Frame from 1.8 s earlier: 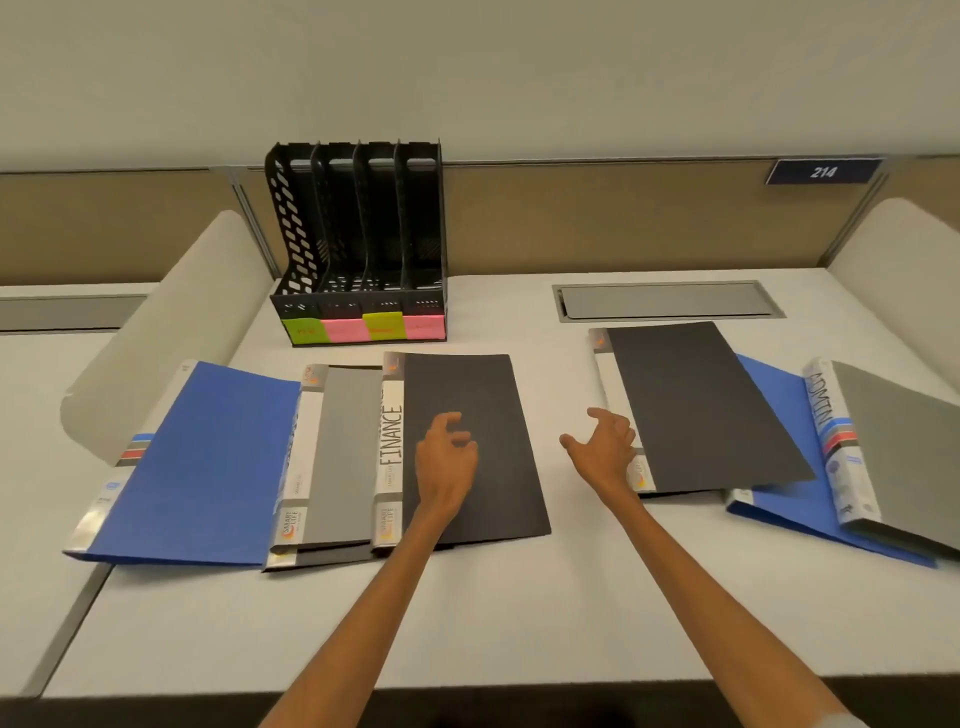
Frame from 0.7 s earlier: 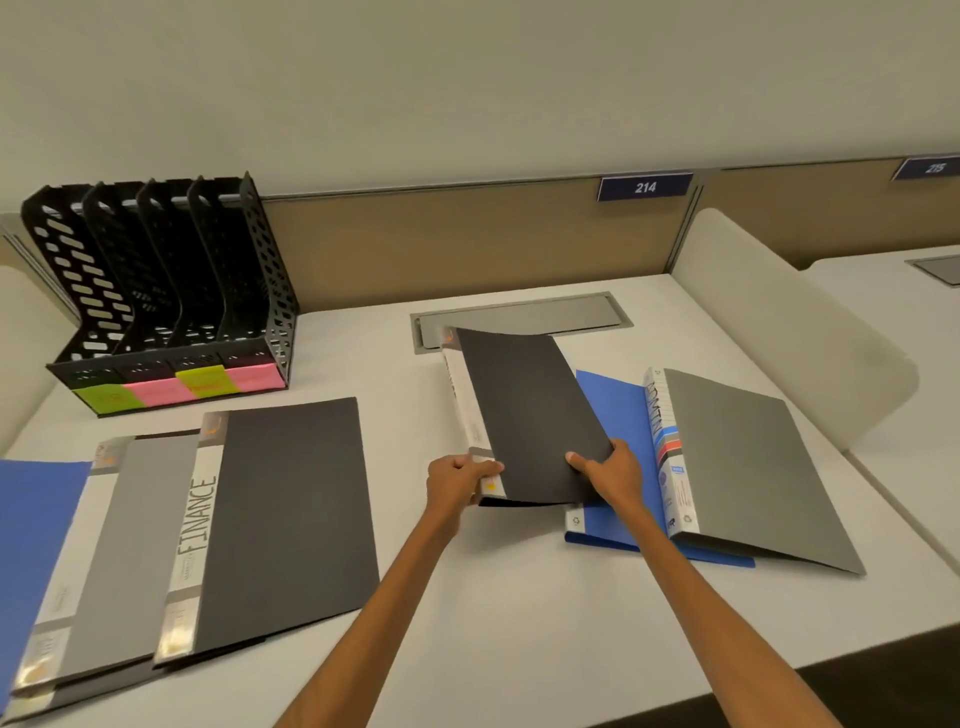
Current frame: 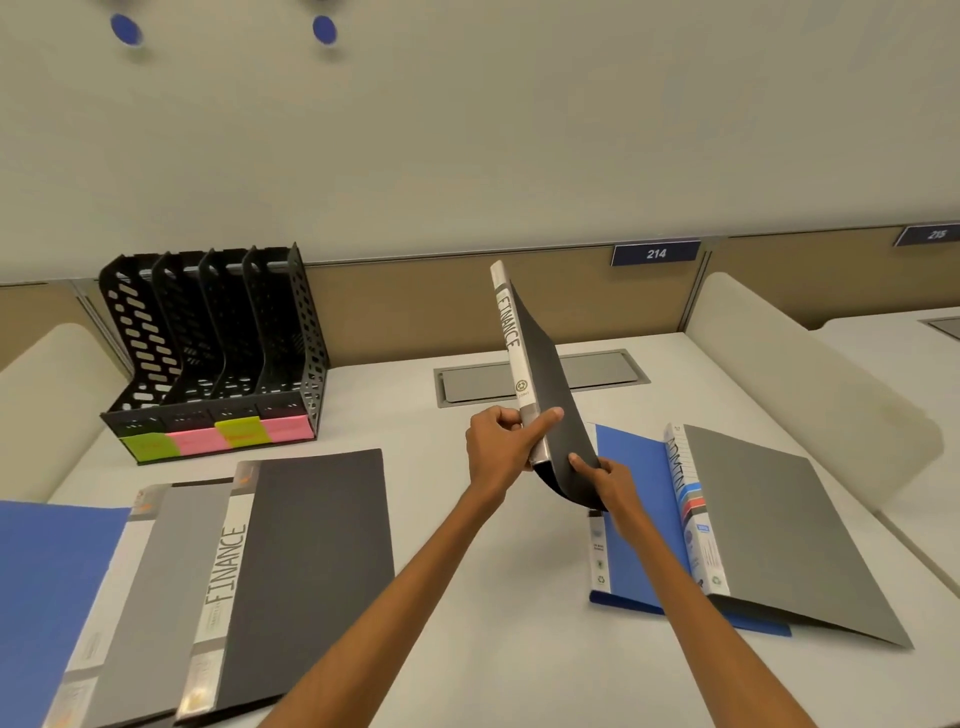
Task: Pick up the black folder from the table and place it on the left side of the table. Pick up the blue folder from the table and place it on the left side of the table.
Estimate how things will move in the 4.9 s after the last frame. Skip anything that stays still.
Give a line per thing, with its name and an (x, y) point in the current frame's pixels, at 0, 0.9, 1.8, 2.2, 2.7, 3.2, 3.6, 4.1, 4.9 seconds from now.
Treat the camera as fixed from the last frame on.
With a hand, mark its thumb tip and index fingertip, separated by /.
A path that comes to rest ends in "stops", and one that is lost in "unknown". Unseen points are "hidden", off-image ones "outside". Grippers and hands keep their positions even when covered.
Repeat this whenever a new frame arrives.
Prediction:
black FINANCE folder: (542, 384) (513, 387) (319, 548) (313, 553) (305, 558) (297, 563) stops
blue ADMIN folder: (648, 510) (648, 510) (648, 510) (648, 510) (648, 510) (648, 510) (648, 510) (648, 510) (623, 508)
left hand: (554, 409)/(527, 432) (497, 431)/(484, 437) (226, 612)/(230, 622) (210, 637)/(212, 642) (216, 641)/(192, 640) (235, 612)/(205, 579) (321, 577)/(296, 542) (513, 541)/(491, 512) (643, 566)/(595, 546)
right hand: (572, 457)/(581, 469) (532, 463)/(542, 469) (366, 599)/(407, 571) (353, 612)/(410, 577) (348, 617)/(402, 576) (335, 594)/(383, 556) (384, 556)/(426, 524) (569, 522)/(606, 505) (662, 528)/(683, 505)

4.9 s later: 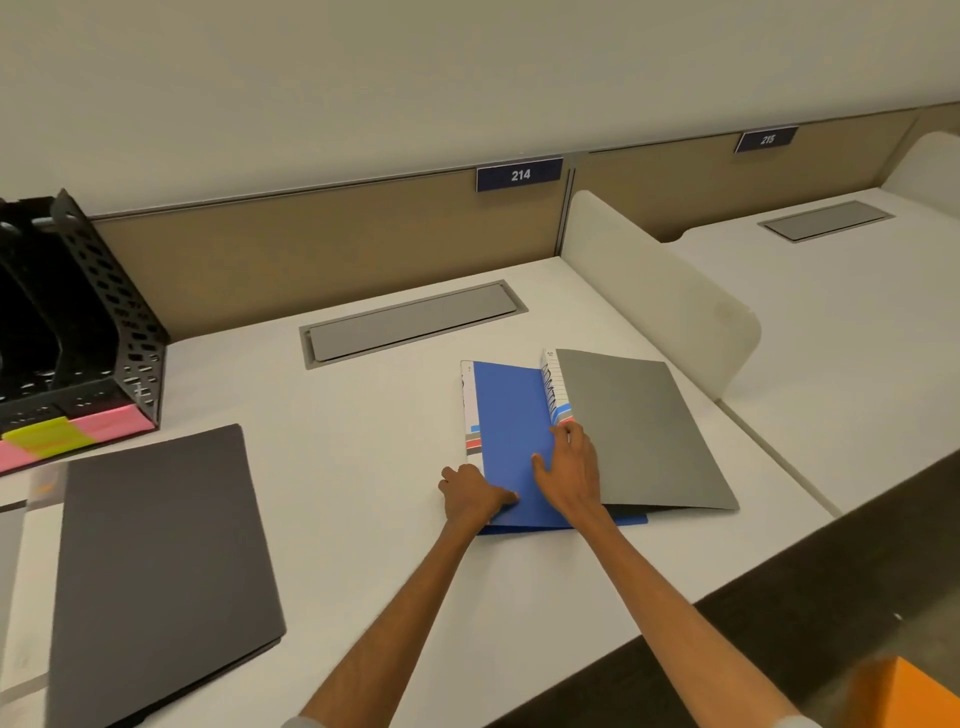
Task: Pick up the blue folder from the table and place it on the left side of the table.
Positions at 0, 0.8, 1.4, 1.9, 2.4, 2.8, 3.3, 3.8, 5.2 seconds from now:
blue ADMIN folder: (507, 438) (536, 422) (511, 372) (460, 363) (429, 374) (375, 406) (315, 466) (311, 495) (290, 506)
left hand: (520, 492)/(477, 482) (546, 461)/(528, 452) (499, 405)/(466, 392) (437, 354)/(406, 364) (406, 370)/(375, 377) (289, 445)/(288, 446) (229, 555)/(222, 546) (222, 579)/(214, 566) (456, 470)/(437, 456)
right hand: (536, 452)/(554, 427) (553, 442)/(565, 430) (536, 415)/(549, 414) (477, 393)/(502, 417) (446, 431)/(454, 444) (394, 438)/(438, 427) (345, 482)/(384, 451) (337, 517)/(361, 485) (535, 423)/(543, 408)

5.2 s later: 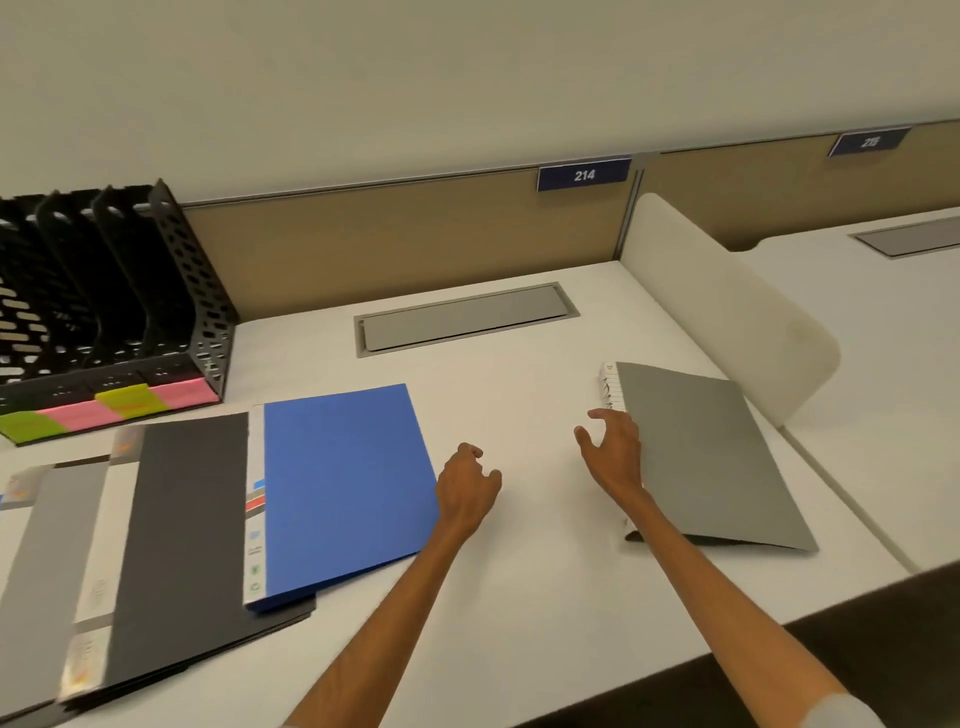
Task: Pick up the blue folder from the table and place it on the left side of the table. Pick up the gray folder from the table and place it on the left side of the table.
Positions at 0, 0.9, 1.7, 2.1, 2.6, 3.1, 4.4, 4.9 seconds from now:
gray ADMIN folder: (702, 455) (692, 455) (614, 408) (557, 377) (503, 369) (430, 418) (421, 421) (421, 421)
left hand: (496, 471)/(478, 455) (660, 481)/(625, 472) (582, 388)/(551, 381) (557, 362)/(522, 350) (508, 371)/(463, 356) (358, 448)/(353, 446) (243, 512)/(236, 505) (102, 556)/(91, 542)
right hand: (581, 433)/(591, 419) (711, 462)/(777, 470) (640, 427)/(682, 427) (578, 401)/(605, 399) (516, 398)/(544, 390) (456, 427)/(501, 412) (299, 474)/(307, 464) (167, 500)/(175, 492)

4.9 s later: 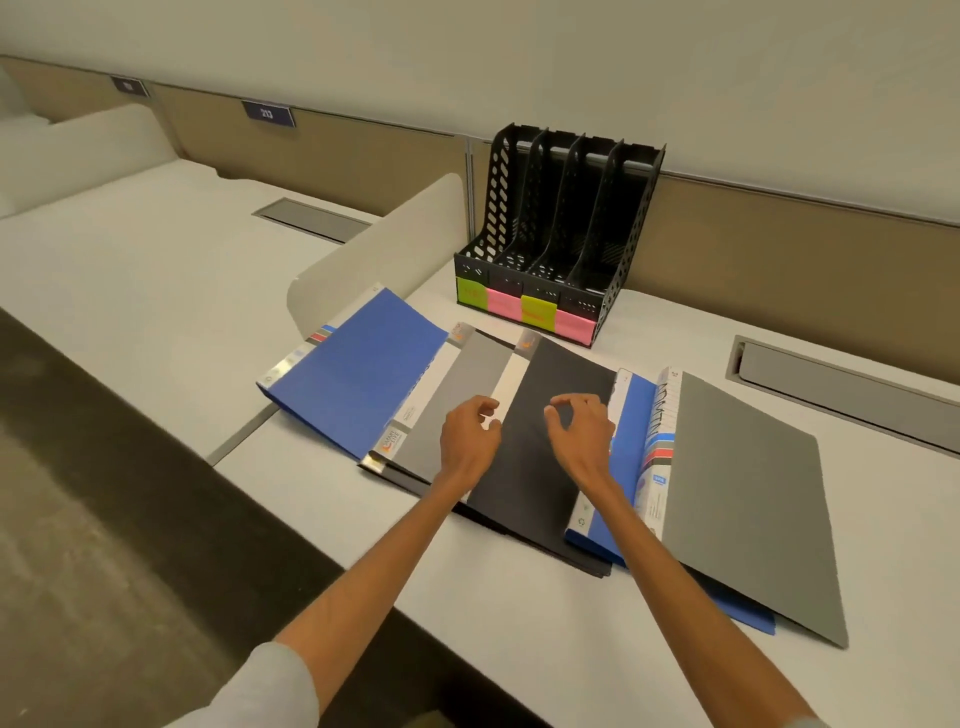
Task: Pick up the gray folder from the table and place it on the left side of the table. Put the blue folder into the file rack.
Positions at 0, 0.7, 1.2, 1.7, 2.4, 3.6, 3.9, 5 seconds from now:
blue HR folder: (357, 369) (357, 369) (354, 372) (354, 363) (369, 212) (476, 140) (486, 163) (485, 169)
left hand: (498, 417)/(495, 402) (344, 371)/(329, 349) (317, 367)/(295, 370) (313, 344)/(314, 346) (338, 267)/(329, 239) (463, 221)/(441, 198) (469, 239)/(457, 215) (467, 249)/(454, 252)
right hand: (551, 407)/(554, 403) (403, 351)/(414, 346) (354, 364)/(373, 351) (363, 332)/(381, 335) (365, 181)/(404, 182) (445, 146)/(486, 112) (457, 167)/(494, 139) (447, 183)/(481, 155)

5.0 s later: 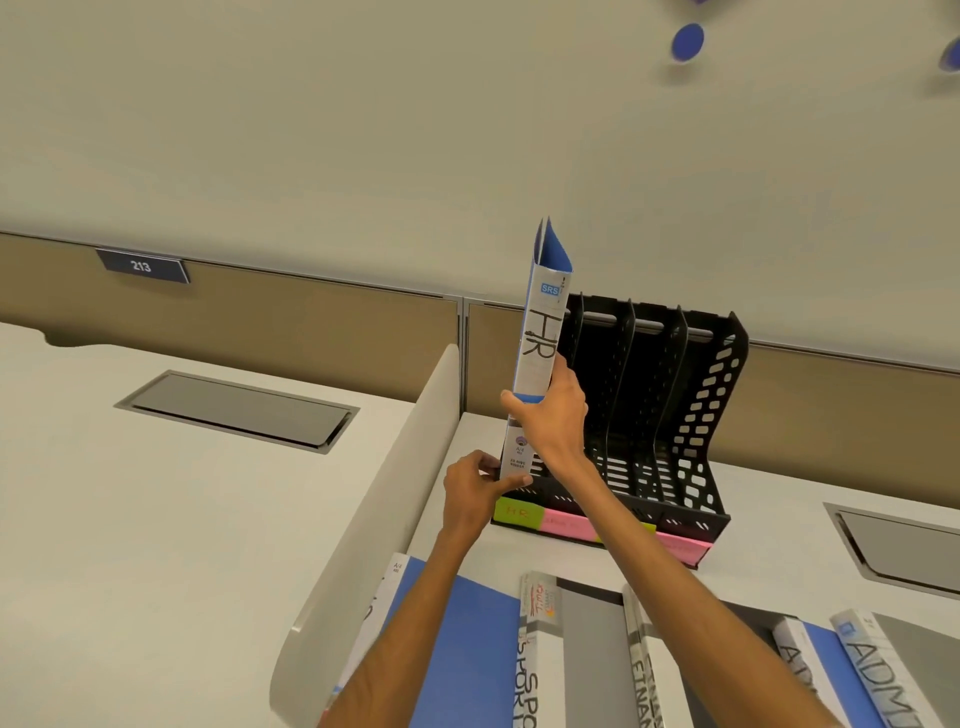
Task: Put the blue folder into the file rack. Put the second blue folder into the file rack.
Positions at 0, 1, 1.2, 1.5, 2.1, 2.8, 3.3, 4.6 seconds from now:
blue HR folder: (537, 360) (562, 354) (551, 356) (546, 355) (532, 360) (530, 363) (516, 393) (518, 385)
left hand: (531, 473)/(498, 468) (531, 465)/(492, 473) (531, 467)/(493, 469) (536, 463)/(497, 452) (530, 454)/(502, 447) (529, 454)/(486, 441) (529, 449)/(489, 438) outside/(364, 714)
right hand: (504, 393)/(545, 350) (522, 397)/(555, 383) (516, 401)/(552, 378) (510, 396)/(547, 370) (507, 300)/(503, 271) (518, 245)/(524, 302) (499, 314)/(479, 333) (457, 716)/(455, 670)

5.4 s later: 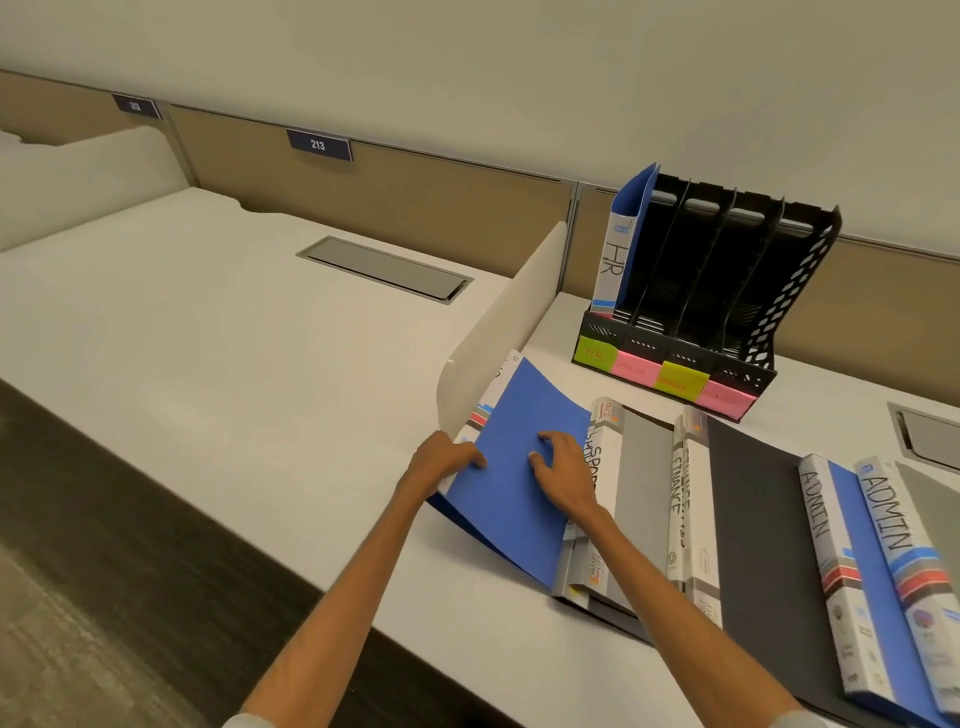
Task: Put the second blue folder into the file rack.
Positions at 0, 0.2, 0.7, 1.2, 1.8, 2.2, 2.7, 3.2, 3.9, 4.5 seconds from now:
blue HR folder: (513, 465) (519, 442) (572, 306) (642, 280) (650, 236) (648, 263) (643, 258) (645, 249) stops
left hand: (483, 460)/(465, 454) (501, 437)/(485, 429) (560, 366)/(516, 337) (646, 369)/(602, 342) (656, 294)/(623, 277) (637, 310)/(619, 288) (624, 310)/(592, 295) (627, 311)/(591, 296) (636, 309)/(590, 296) (643, 305)/(591, 292)
right hand: (534, 451)/(541, 434) (540, 415)/(552, 400) (636, 227)/(654, 198) (698, 101)/(685, 110) (690, 70)/(682, 78) (685, 118)/(672, 124) (672, 126)/(660, 128) (674, 130)/(668, 127) (693, 141)/(689, 137) (686, 146)/(678, 140)

